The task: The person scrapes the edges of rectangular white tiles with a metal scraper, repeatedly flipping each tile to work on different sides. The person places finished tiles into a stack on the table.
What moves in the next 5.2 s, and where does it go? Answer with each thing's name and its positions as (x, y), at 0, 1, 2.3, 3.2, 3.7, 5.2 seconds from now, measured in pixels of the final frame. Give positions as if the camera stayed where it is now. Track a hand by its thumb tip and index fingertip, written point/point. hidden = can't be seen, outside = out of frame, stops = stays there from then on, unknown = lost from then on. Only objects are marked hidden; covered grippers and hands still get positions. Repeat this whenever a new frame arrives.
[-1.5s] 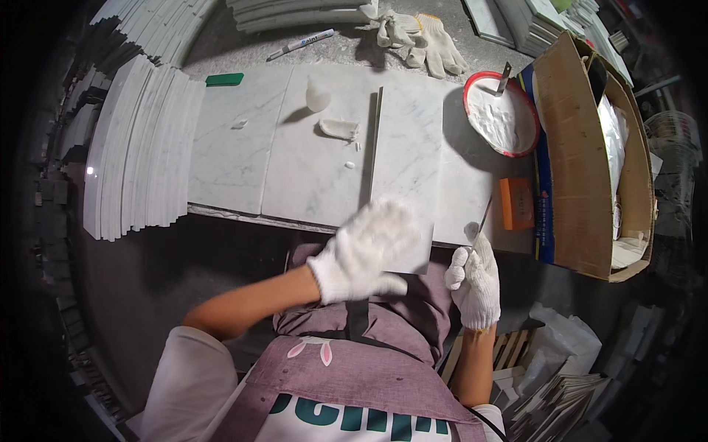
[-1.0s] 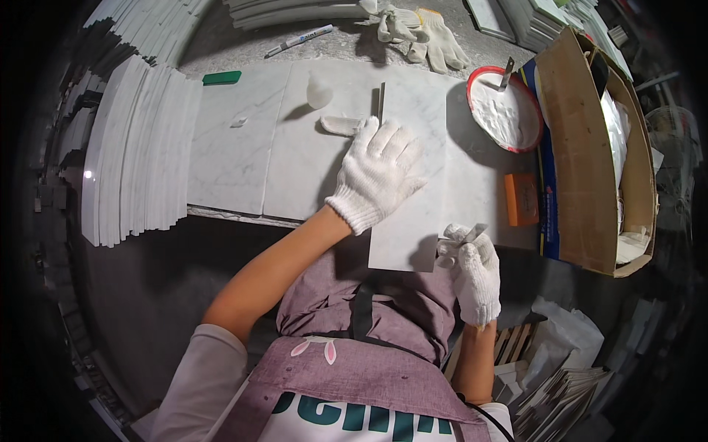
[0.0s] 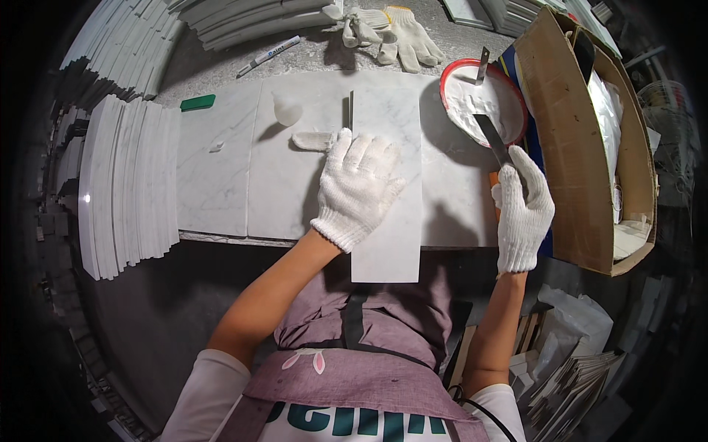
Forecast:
metal scraper blade: (491, 138) (470, 122) (408, 155) (469, 210) (438, 180) (391, 142)
translucent squeeze bottle: (287, 109) (287, 109) (287, 109) (287, 109) (278, 107) (340, 168)
left hand: (398, 183)/(395, 149) (384, 205)/(385, 179) (387, 199)/(387, 177) (313, 162)/(285, 144) (293, 110)/(270, 106) (352, 174)/(333, 163)
right hand: (507, 169)/(512, 151) (483, 139)/(484, 127) (426, 172)/(428, 157) (461, 219)/(446, 211) (444, 208)/(444, 180) (401, 167)/(396, 147)

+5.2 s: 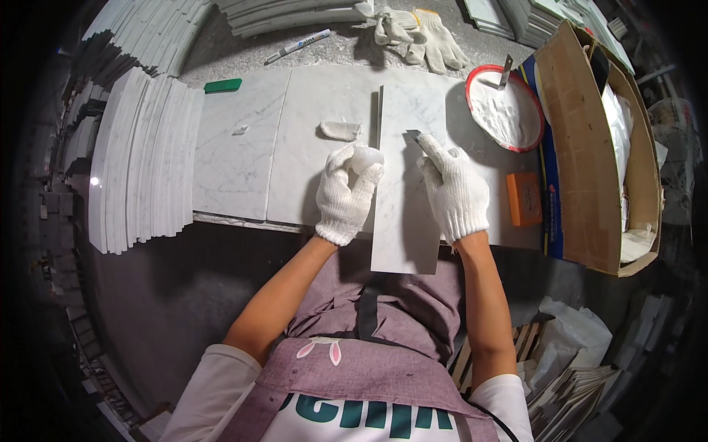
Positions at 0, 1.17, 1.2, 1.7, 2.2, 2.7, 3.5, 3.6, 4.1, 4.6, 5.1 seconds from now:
metal scraper blade: (416, 138) (414, 147) (414, 147) (412, 146) (417, 167) (412, 170) stops
translucent squeeze bottle: (366, 159) (364, 159) (364, 158) (361, 158) (353, 141) (371, 132) (376, 134) stops
left hand: (376, 167)/(358, 155) (373, 165)/(357, 152) (373, 164)/(357, 151) (375, 169)/(354, 149) (354, 153)/(347, 125) (351, 142)/(365, 112) (358, 138)/(373, 116) stops
right hand: (424, 163)/(420, 143) (422, 172)/(417, 157) (423, 173)/(418, 159) (420, 171)/(414, 153) (414, 202)/(423, 170) (408, 206)/(419, 176) stops

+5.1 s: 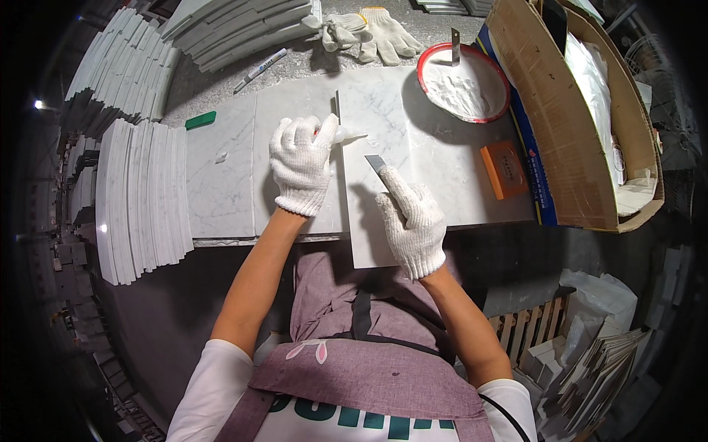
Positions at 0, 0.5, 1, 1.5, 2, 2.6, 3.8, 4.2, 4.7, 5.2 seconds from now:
metal scraper blade: (376, 164) (376, 163) (376, 164) (376, 163) (378, 164) (379, 170) (439, 223) (445, 196) (478, 176) (440, 126)
translucent squeeze bottle: (341, 136) (341, 136) (342, 135) (342, 136) (310, 128) (273, 110) (279, 107) stops
left hand: (324, 144)/(334, 119) (330, 138)/(334, 119) (322, 146)/(333, 118) (323, 145)/(334, 118) (307, 142)/(301, 117) (287, 111)/(266, 106) (383, 139)/(371, 88) (380, 148)/(365, 100) (394, 173)/(387, 113) (406, 198)/(396, 164)
right hand: (384, 200)/(385, 168) (380, 200)/(385, 168) (381, 200)/(384, 168) (380, 199)/(385, 168) (380, 200)/(387, 169) (384, 198)/(391, 168) (430, 233)/(419, 225) (446, 225)/(437, 215) (470, 212)/(461, 194) (452, 164)/(457, 137)

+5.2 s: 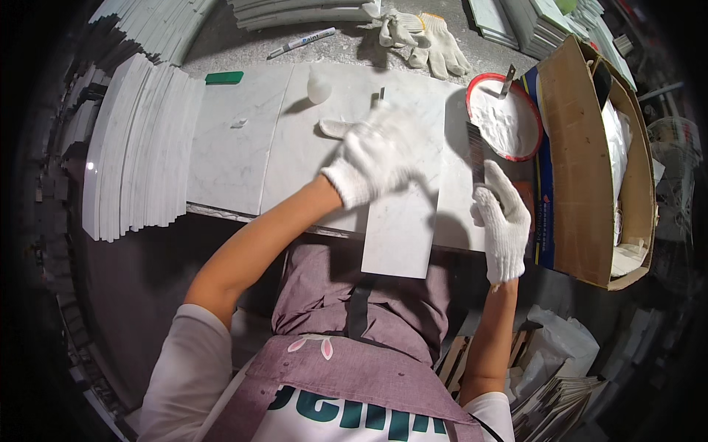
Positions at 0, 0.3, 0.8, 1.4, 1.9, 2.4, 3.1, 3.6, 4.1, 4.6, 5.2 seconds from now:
metal scraper blade: (476, 152) (424, 131) (404, 124) (398, 121) (397, 127) (395, 127) (401, 125) (401, 127) (458, 172) (520, 232) (494, 226)
left hand: (424, 212)/(420, 176) (431, 262)/(444, 224) (392, 212)/(398, 187) (392, 210)/(398, 186) (389, 208)/(398, 185) (391, 208)/(398, 183) (392, 207)/(398, 184) (392, 209)/(400, 184) (390, 186)/(395, 161) (426, 230)/(432, 201) (346, 142)/(353, 123)
right hand: (478, 192)/(486, 167) (443, 157)/(443, 136) (431, 143)/(422, 130) (427, 142)/(415, 128) (426, 147)/(412, 132) (425, 145)/(412, 132) (428, 143)/(418, 128) (430, 143)/(417, 129) (459, 151)/(457, 132) (501, 244)/(493, 229) (456, 170)/(452, 162)

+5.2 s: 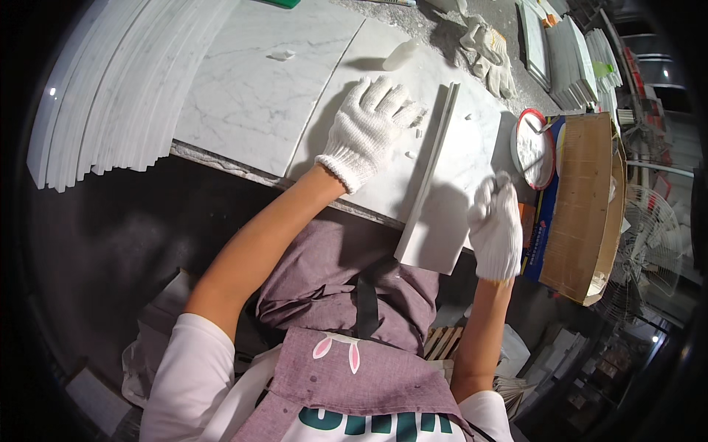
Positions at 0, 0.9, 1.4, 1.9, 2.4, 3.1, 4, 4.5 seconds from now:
metal scraper blade: (513, 240) (483, 225) (482, 229) (477, 233) (469, 236) (458, 234) (451, 229) (452, 224)
small off-white sanding block: (415, 115) (411, 113) (415, 112) (415, 107) (433, 140) (462, 151) (465, 132) (458, 103)
left hand: (399, 121)/(415, 105) (401, 122)/(407, 100) (402, 120)/(409, 102) (409, 133)/(422, 105) (415, 154)/(428, 134) (444, 149)/(447, 137) (449, 123)/(454, 122) (443, 119)/(452, 109)
right hand: (509, 188)/(499, 178) (477, 244)/(480, 229) (475, 246)/(481, 231) (474, 247)/(475, 234) (466, 248)/(471, 236) (461, 244)/(463, 234) (460, 244)/(459, 231) (459, 242)/(457, 227)

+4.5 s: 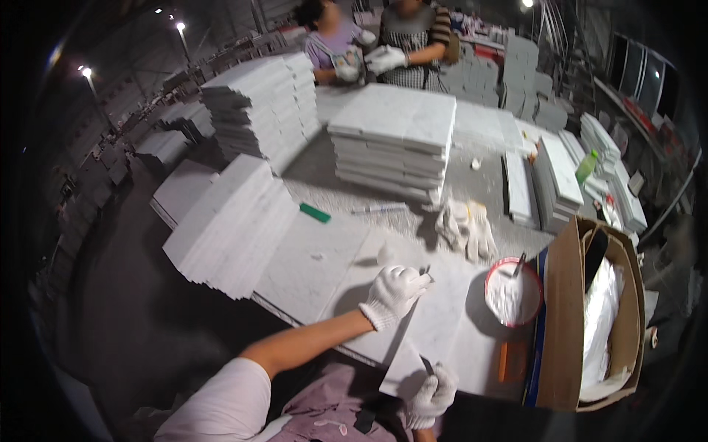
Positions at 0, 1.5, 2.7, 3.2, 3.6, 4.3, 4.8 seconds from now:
metal scraper blade: (427, 366) (505, 393) (493, 364) (504, 314) (501, 310) (504, 312) (457, 376)
small off-white sanding block: (426, 278) (401, 303) stops
left hand: (421, 293)/(427, 284) (383, 428)/(395, 412) (392, 398)/(395, 380) (390, 403)/(397, 385) (387, 401)/(397, 385) stops
right hand: (430, 377)/(435, 369) (485, 405)/(497, 392) (489, 386)/(500, 374) (514, 327)/(518, 318) (510, 318)/(513, 311) (513, 324)/(514, 317) (468, 389)/(471, 380)

